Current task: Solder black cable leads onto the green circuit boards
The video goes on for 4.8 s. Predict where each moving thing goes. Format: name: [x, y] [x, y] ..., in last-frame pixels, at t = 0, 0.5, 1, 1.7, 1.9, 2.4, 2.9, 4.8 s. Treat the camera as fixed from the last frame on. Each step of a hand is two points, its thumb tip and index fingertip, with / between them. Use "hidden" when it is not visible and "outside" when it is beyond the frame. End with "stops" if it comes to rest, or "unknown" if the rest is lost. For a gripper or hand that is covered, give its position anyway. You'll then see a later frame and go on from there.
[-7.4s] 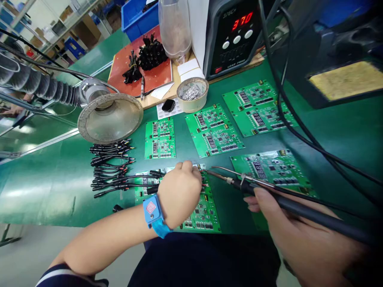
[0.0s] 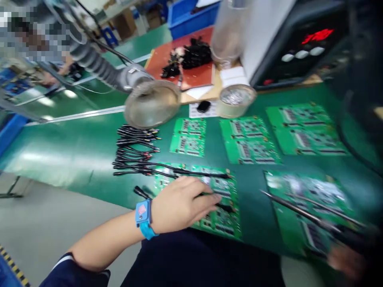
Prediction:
soldering iron: hidden hidden outside outside outside [378, 245] [364, 247] [341, 244]
black cable lead with red wire tips: hidden hidden [137, 143] [254, 189] [268, 196] [264, 182] [189, 172] [191, 173]
black cable lead with blue and yellow wire tips: hidden hidden [132, 147] [237, 192] [244, 202] [250, 198] [219, 203] [225, 206]
long black cable lead: [209, 201] [195, 190] [195, 190] hidden hidden hidden hidden hidden
left hand: [209, 202]/[214, 193] [134, 143]/[139, 140] [142, 151]/[143, 128] [286, 206]/[281, 184] [278, 203]/[288, 194] [276, 189]/[276, 172] [222, 191]/[228, 185] [218, 190]/[227, 186]

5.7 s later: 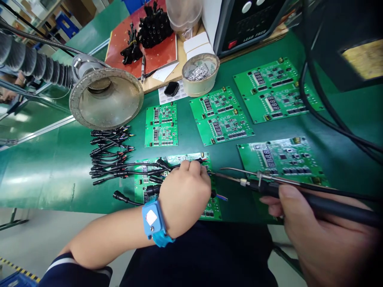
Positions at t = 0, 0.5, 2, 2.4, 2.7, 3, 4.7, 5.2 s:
soldering iron: [307, 200] [307, 197] hidden hidden [340, 213] [351, 213] hidden hidden
black cable lead with red wire tips: [169, 167] [169, 167] [171, 161] [174, 181] stops
black cable lead with blue and yellow wire tips: [212, 194] [213, 194] [202, 191] [222, 189] [227, 187] [238, 191] [185, 214] [184, 215]
left hand: [195, 178]/[199, 174] [196, 177]/[200, 175] [202, 175]/[203, 167] [233, 201]/[235, 185] [238, 191]/[245, 184] [248, 200]/[254, 190] [208, 216]/[211, 207] [208, 216]/[211, 209]

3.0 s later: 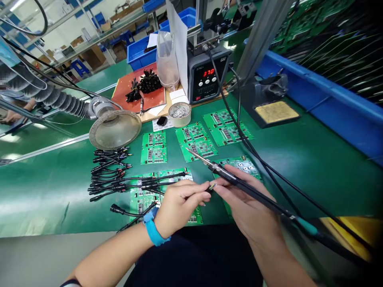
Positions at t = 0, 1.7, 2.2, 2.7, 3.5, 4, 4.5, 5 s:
soldering iron: [254, 194] hidden hidden [275, 242] [272, 242] [279, 241] [275, 240] [290, 235]
black cable lead with blue and yellow wire tips: [205, 190] [173, 220] [173, 221] [172, 222] [170, 222] [172, 221] [172, 218] [171, 217]
left hand: [210, 194]/[214, 189] [191, 218]/[193, 212] [191, 218]/[194, 214] [190, 219]/[192, 215] [185, 224]/[191, 216] [184, 224]/[191, 219] [190, 218]/[191, 212] [193, 216]/[193, 210]

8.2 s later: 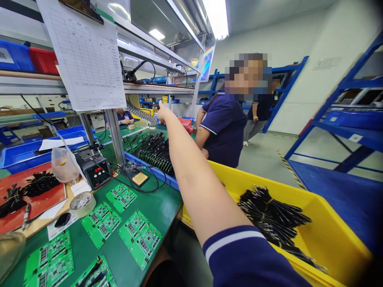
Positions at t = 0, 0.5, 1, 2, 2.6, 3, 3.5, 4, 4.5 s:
green circuit board panel: [96, 277] [96, 277] [96, 277] outside outside outside outside outside outside

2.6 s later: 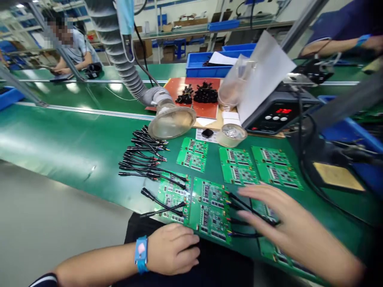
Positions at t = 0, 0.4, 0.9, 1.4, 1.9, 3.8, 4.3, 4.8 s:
green circuit board panel: [211, 210] [211, 210] [211, 210] [211, 210] [219, 222] hidden outside hidden
green circuit board panel: [171, 199] [171, 199] [179, 187] [185, 201] [223, 218] hidden outside hidden
left hand: [195, 259]/[200, 246] [173, 240]/[179, 231] unknown
right hand: [244, 217]/[237, 196] [153, 217]/[148, 175] [166, 208]/[163, 192] [208, 215]/[206, 211] [293, 246]/[303, 245] unknown

